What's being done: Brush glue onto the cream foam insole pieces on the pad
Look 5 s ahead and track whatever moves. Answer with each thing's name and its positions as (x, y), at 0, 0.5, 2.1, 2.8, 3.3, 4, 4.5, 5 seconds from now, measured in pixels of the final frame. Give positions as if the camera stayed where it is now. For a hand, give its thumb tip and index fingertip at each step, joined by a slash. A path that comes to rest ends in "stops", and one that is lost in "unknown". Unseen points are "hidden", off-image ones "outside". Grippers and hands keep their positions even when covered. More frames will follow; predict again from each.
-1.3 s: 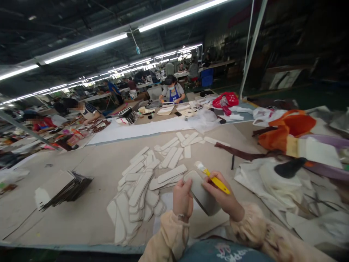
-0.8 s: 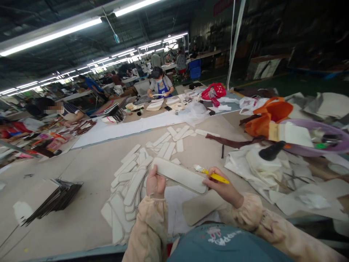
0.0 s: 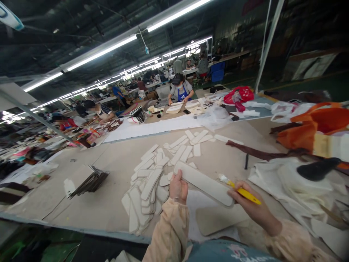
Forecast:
yellow-handled glue brush: (241, 191) (242, 195) (259, 206) (257, 218) (221, 219) (237, 214) (236, 218) (226, 221)
cream two-layer insole: (204, 184) (203, 186) hidden (147, 182) stops
right hand: (231, 192)/(236, 192) (232, 197)/(238, 197) (254, 207)/(254, 205) (251, 218)/(248, 218) (220, 221)/(216, 219) (235, 215)/(232, 214) (234, 219)/(230, 217) (225, 223)/(220, 222)

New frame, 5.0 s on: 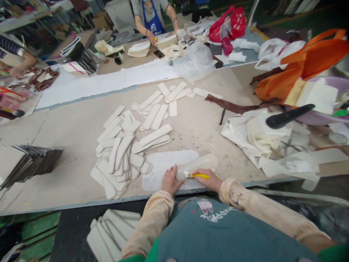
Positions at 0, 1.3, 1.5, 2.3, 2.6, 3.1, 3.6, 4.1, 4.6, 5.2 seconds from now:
yellow-handled glue brush: (197, 175) (227, 161) (217, 168) (202, 168) (224, 162) (230, 165) (225, 164) (244, 162) (240, 166) (221, 158)
cream foam insole piece: (156, 135) (156, 135) (156, 135) (156, 135) (156, 135) (156, 135) (160, 133) (164, 132) (205, 180) (195, 167)
right hand: (196, 177)/(193, 177) (224, 163)/(220, 161) (218, 170)/(213, 168) (201, 170)/(198, 168) (221, 163)/(218, 161) (225, 166)/(224, 161) (223, 166)/(219, 162) (235, 162)/(234, 159) (229, 169)/(234, 167) (216, 162)/(219, 162)

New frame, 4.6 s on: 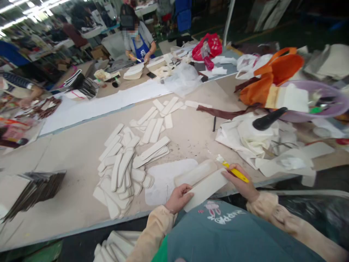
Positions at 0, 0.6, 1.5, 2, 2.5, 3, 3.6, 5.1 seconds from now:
yellow-handled glue brush: (233, 170) (217, 164) (212, 162) (211, 161) (198, 177) (210, 166) (212, 159) (208, 156)
beige insole backing piece: (195, 174) (195, 174) (195, 174) (195, 174) (195, 174) (195, 174) (192, 159) (172, 160)
cream foam insole piece: (206, 188) (195, 176) (194, 176) (193, 176) (193, 177) (192, 177) (189, 157) (174, 157)
left hand: (192, 196)/(192, 196) (179, 187)/(176, 186) (178, 185)/(176, 183) (178, 185)/(176, 182) (179, 184)/(176, 182) (179, 184)/(177, 184) (183, 148)/(176, 142) (136, 144)/(136, 139)
right hand: (224, 174)/(229, 171) (213, 169)/(215, 168) (210, 165)/(210, 166) (209, 164)/(208, 164) (198, 187)/(196, 180) (210, 174)/(208, 168) (207, 169)/(210, 162) (197, 162)/(203, 157)

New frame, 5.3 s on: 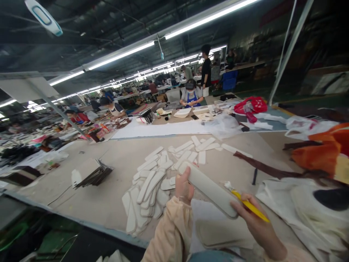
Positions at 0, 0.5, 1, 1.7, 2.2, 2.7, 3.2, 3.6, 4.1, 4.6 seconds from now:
yellow-handled glue brush: (247, 203) (246, 207) (241, 203) (240, 207) (229, 210) (238, 217) (262, 235) (279, 241) (283, 240) outside
beige insole backing piece: (209, 191) (207, 192) (199, 186) (200, 192) (186, 198) (150, 189) stops
cream foam insole piece: (209, 190) (207, 191) (199, 185) (200, 191) (187, 197) (150, 189) stops
beige insole backing piece: (224, 233) (224, 233) (224, 233) (224, 233) (224, 233) (224, 233) (224, 233) (229, 227) stops
left hand: (190, 167)/(190, 164) (188, 168)/(185, 167) (184, 169)/(181, 168) (181, 174)/(180, 172) (179, 195)/(177, 191) (150, 181)/(148, 179) (210, 248)/(205, 218) (212, 245)/(208, 221) (209, 243)/(205, 221) (209, 240)/(206, 221)
right hand: (235, 204)/(242, 202) (233, 208)/(241, 207) (232, 207)/(239, 206) (227, 208)/(235, 209) (220, 213)/(224, 209) (231, 220)/(231, 216) (258, 239)/(256, 232) (279, 238)/(271, 238) (285, 238)/(277, 236) outside

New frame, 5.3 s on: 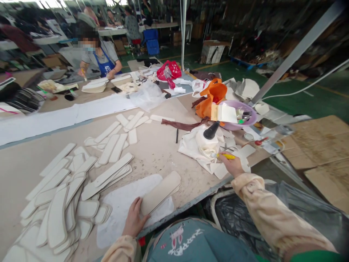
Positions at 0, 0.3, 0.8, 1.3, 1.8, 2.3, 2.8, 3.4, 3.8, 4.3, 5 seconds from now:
yellow-handled glue brush: (225, 156) (217, 153) (220, 160) (220, 159) (218, 164) (191, 181) (150, 203) (167, 186) (182, 177) (153, 205) (182, 179)
right hand: (221, 155)/(220, 155) (215, 154)/(214, 153) (218, 161)/(214, 159) (217, 160)/(213, 158) (217, 165)/(214, 161) (189, 183)/(185, 178) (148, 206)/(147, 205) (164, 188)/(164, 187) (179, 177)/(180, 175) (151, 207)/(150, 207) (179, 180)/(179, 179)

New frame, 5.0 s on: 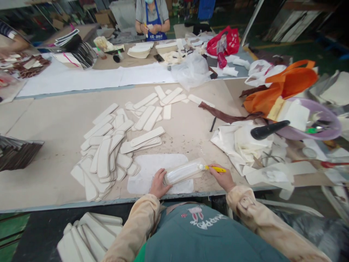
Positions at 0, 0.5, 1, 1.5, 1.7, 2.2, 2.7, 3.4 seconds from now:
yellow-handled glue brush: (214, 168) (212, 167) (223, 167) (226, 169) (224, 169) (224, 169) (227, 176) (233, 174)
cream foam insole piece: (147, 137) (147, 137) (147, 137) (147, 137) (147, 137) (148, 134) (149, 134) (142, 124)
left hand: (170, 185)/(167, 172) (170, 186)/(167, 172) (157, 169)/(156, 163) (138, 144)/(139, 143) (137, 142)/(138, 142) (136, 143)/(137, 143) (135, 143)/(136, 144) (129, 138)/(131, 136)
right hand: (211, 168)/(209, 167) (210, 168)/(208, 166) (225, 166)/(222, 163) (227, 169)/(223, 165) (223, 168)/(221, 164) (224, 169)/(221, 165) (226, 176)/(222, 171) (228, 171)/(225, 167)

